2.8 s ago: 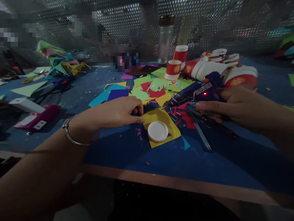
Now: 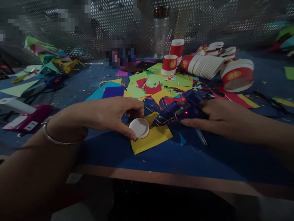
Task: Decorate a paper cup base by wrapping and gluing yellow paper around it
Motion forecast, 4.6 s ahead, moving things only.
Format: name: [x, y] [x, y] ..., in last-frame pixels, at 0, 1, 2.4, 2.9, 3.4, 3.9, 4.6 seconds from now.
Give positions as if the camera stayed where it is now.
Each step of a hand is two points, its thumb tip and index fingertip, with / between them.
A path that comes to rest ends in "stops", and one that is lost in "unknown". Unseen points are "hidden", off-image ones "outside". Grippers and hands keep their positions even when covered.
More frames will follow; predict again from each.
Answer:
blue hot glue gun: [182, 109] [178, 105] [176, 105] [173, 104] [184, 106] [187, 113] [187, 117]
right hand: [179, 120]/[201, 122] [173, 117]/[192, 121] [172, 115]/[175, 117] [170, 115]/[178, 118] [179, 115]/[205, 125] [183, 122]/[210, 130] [183, 125]/[209, 130]

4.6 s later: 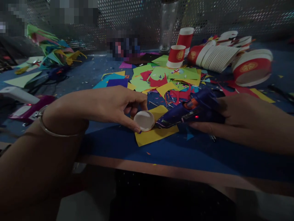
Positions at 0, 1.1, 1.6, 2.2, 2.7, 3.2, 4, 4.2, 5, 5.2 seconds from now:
white paper cup base with yellow paper: [151, 125] [153, 120] [155, 101] [190, 70] [203, 75] [198, 83] [171, 67] [162, 57] [161, 53] [161, 52]
blue hot glue gun: [197, 109] hidden [217, 71] hidden hidden outside hidden [283, 36] [264, 46] [262, 48]
left hand: [143, 129]/[141, 116] [142, 112]/[138, 114] [144, 95]/[139, 97] [164, 78]/[154, 92] [173, 76]/[164, 87] [189, 93]/[179, 63] [169, 71]/[159, 75] [165, 62]/[154, 69] [165, 59]/[153, 67] [166, 60]/[153, 66]

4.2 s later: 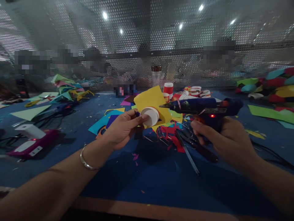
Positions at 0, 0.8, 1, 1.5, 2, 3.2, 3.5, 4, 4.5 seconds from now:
white paper cup base with yellow paper: [152, 110] [150, 109] [150, 109] [150, 110] [150, 109] [148, 107] [147, 107] [153, 117] [154, 121]
blue hot glue gun: [207, 110] [201, 113] [202, 113] [200, 114] [199, 114] [199, 116] [204, 113] [198, 116] [195, 119]
left hand: [153, 116]/[147, 115] [152, 116]/[146, 115] [153, 116]/[146, 114] [152, 116]/[145, 114] [152, 116]/[145, 114] [150, 113]/[145, 111] [151, 112]/[144, 110] [153, 123]/[147, 122] [153, 125]/[147, 126]
right hand: [189, 122]/[202, 142] [188, 121]/[204, 145] [188, 121]/[204, 144] [189, 122]/[205, 145] [190, 122]/[206, 144] [189, 124]/[205, 141] [190, 121]/[207, 144] [187, 126]/[190, 137] [186, 127]/[182, 134]

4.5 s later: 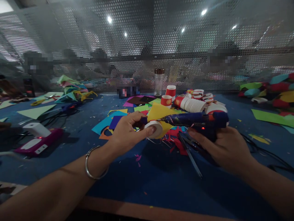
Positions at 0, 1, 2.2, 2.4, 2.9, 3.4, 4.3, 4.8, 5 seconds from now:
left hand: [156, 127]/[150, 127] [153, 131]/[143, 137] [154, 132]/[139, 136] [154, 131]/[138, 135] [155, 130]/[138, 134] [155, 128]/[140, 133] [153, 129]/[139, 134] stops
right hand: [189, 129]/[185, 137] [190, 131]/[183, 133] [190, 132]/[188, 138] [191, 132]/[186, 136] [192, 132]/[186, 136] [192, 130]/[185, 135] [191, 130]/[186, 135] [189, 133]/[195, 145] [190, 134]/[189, 139]

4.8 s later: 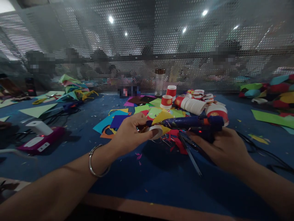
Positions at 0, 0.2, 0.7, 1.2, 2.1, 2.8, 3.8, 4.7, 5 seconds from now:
white paper cup base with yellow paper: [158, 127] [158, 127] [156, 123] [148, 114] [153, 118] [158, 125] [163, 137] [166, 147] [166, 147]
blue hot glue gun: [196, 126] [196, 126] [206, 111] [237, 99] [257, 123] [249, 119] hidden [227, 136] [227, 136]
left hand: [157, 130]/[142, 136] [156, 130]/[141, 135] [155, 123]/[150, 125] [146, 109]/[140, 115] [155, 123]/[149, 120] [159, 133]/[152, 128] [164, 140]/[157, 140] [168, 146]/[161, 146] [168, 146]/[162, 147]
right hand: [190, 132]/[195, 144] [191, 133]/[189, 138] [190, 120]/[209, 139] [224, 105]/[233, 112] [246, 127]/[267, 143] [240, 126]/[256, 132] [206, 130]/[203, 129] [171, 133]/[174, 138] [172, 133]/[176, 139]

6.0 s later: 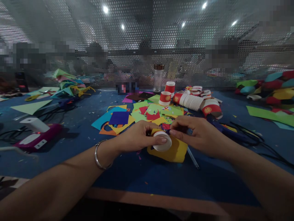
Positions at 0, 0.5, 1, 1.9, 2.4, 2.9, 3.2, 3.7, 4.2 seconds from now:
white paper cup base with yellow paper: [166, 144] [167, 145] [168, 143] [166, 143] [152, 120] [151, 114] [154, 118] [163, 129] [164, 136]
dark-handled thread snips: [203, 147] [203, 147] [203, 147] [203, 147] [203, 147] [203, 147] [204, 145] [199, 119] [197, 127]
left hand: [170, 142]/[160, 143] [171, 141]/[163, 143] [172, 139]/[166, 143] [173, 142]/[166, 143] [154, 111]/[153, 116] [143, 106]/[148, 107] [149, 113]/[151, 110] [165, 133]/[161, 126] [169, 136]/[161, 132]
right hand: [169, 131]/[172, 137] [169, 131]/[169, 136] [171, 127]/[172, 133] [170, 126]/[174, 134] [182, 119]/[186, 125] [190, 140]/[197, 142] [192, 135]/[200, 137] [195, 113]/[204, 118] [183, 119]/[189, 121]

